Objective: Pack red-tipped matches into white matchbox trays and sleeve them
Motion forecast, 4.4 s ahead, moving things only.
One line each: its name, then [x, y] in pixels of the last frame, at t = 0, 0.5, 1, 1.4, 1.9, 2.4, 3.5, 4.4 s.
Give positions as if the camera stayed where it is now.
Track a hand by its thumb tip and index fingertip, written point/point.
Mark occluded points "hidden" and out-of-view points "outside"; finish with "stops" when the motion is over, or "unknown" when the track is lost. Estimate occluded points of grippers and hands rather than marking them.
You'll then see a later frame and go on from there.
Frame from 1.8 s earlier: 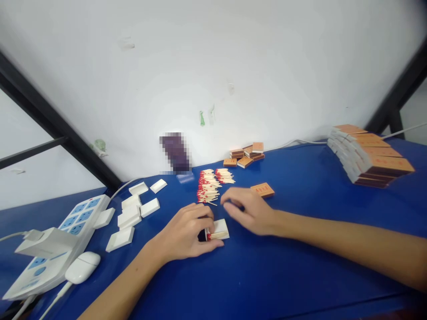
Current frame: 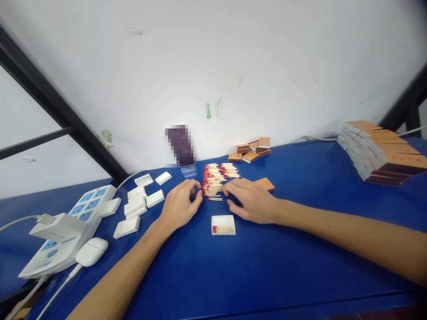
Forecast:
left hand: [200, 192]/[201, 191] [201, 194]/[202, 194] [199, 194]/[200, 193] [201, 195]/[205, 183] [204, 196]/[210, 182] [204, 196]/[209, 183] [205, 200]/[210, 200] [208, 199]/[211, 199]
right hand: [230, 201]/[228, 200] [230, 201]/[229, 203] [229, 200]/[228, 199] [230, 199]/[228, 196] [232, 195]/[233, 193] [229, 199]/[232, 196] [227, 203]/[219, 201] [228, 204]/[219, 201]

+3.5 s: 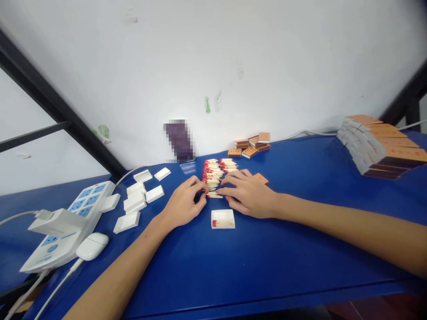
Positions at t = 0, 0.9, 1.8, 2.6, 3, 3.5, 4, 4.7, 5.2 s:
left hand: [204, 195]/[209, 194] [207, 194]/[210, 194] [207, 199]/[211, 200] [204, 193]/[211, 191] [202, 194]/[210, 192] [212, 206]/[211, 197] [212, 200]/[210, 193] [205, 193]/[210, 184] [205, 193]/[210, 189]

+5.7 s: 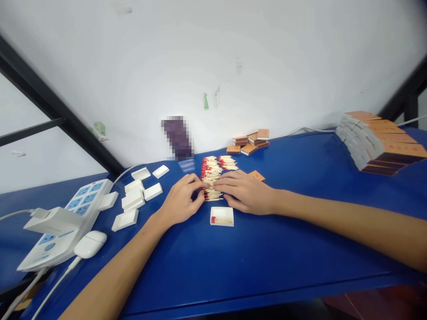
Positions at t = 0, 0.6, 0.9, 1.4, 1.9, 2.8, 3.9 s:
left hand: [203, 192]/[210, 189] [201, 191]/[208, 189] [197, 189]/[205, 186] [199, 189]/[206, 188] [198, 188]/[206, 187] [199, 195]/[199, 193] [208, 201]/[199, 198]
right hand: [225, 197]/[213, 192] [227, 195]/[219, 195] [228, 194]/[223, 194] [229, 192]/[223, 194] [230, 192]/[223, 190] [227, 200]/[221, 204] [229, 201]/[215, 202]

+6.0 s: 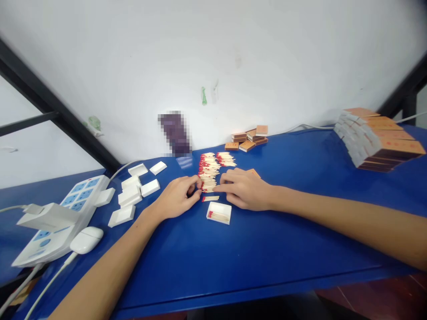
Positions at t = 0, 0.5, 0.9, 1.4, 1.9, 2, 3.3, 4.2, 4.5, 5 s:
left hand: [199, 193]/[198, 192] [200, 190]/[199, 192] [202, 190]/[200, 192] [201, 189]/[198, 191] [202, 188]/[198, 188] [202, 188]/[198, 187] [206, 187]/[195, 188] [205, 187]/[198, 189] [200, 185]/[203, 186] [200, 196]/[205, 193]
right hand: [226, 193]/[214, 194] [226, 192]/[218, 195] [226, 191]/[219, 195] [226, 191]/[217, 193] [226, 190]/[216, 190] [226, 189]/[217, 190] [226, 191]/[218, 192] [226, 190]/[220, 193] [226, 191]/[220, 192] [227, 190]/[223, 194]

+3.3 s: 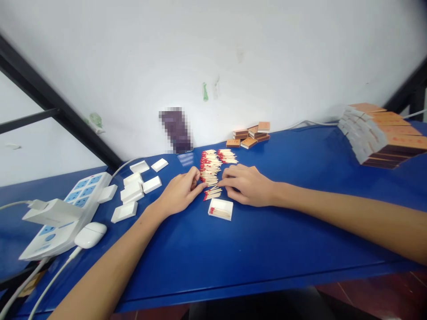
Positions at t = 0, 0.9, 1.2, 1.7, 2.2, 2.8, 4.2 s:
left hand: [207, 184]/[196, 185] [206, 184]/[199, 186] [202, 182]/[204, 183] [201, 192]/[207, 190] [206, 195]/[208, 191] [208, 197]/[207, 193] [212, 192]/[210, 192]

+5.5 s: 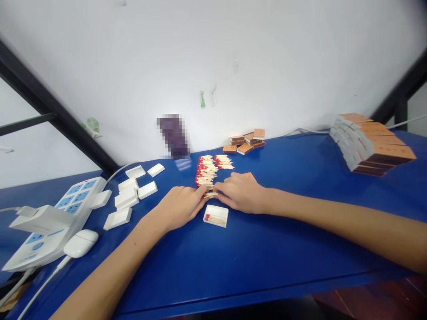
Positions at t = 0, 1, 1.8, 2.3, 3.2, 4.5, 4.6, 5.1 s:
small bunch of red-tipped matches: [211, 194] [211, 194] [213, 194] [213, 195] [217, 212] stops
left hand: [208, 199]/[206, 193] [207, 199]/[205, 195] [200, 200]/[205, 196] [200, 201]/[205, 197] [210, 213]/[203, 221] [208, 208]/[205, 208] [209, 208]/[204, 209] [210, 209]/[204, 213]
right hand: [217, 195]/[221, 196] [216, 195]/[220, 195] [217, 198]/[219, 194] [217, 198]/[220, 196] [222, 215]/[235, 220] [223, 210]/[214, 205] [224, 210]/[213, 205] [222, 212]/[220, 211]

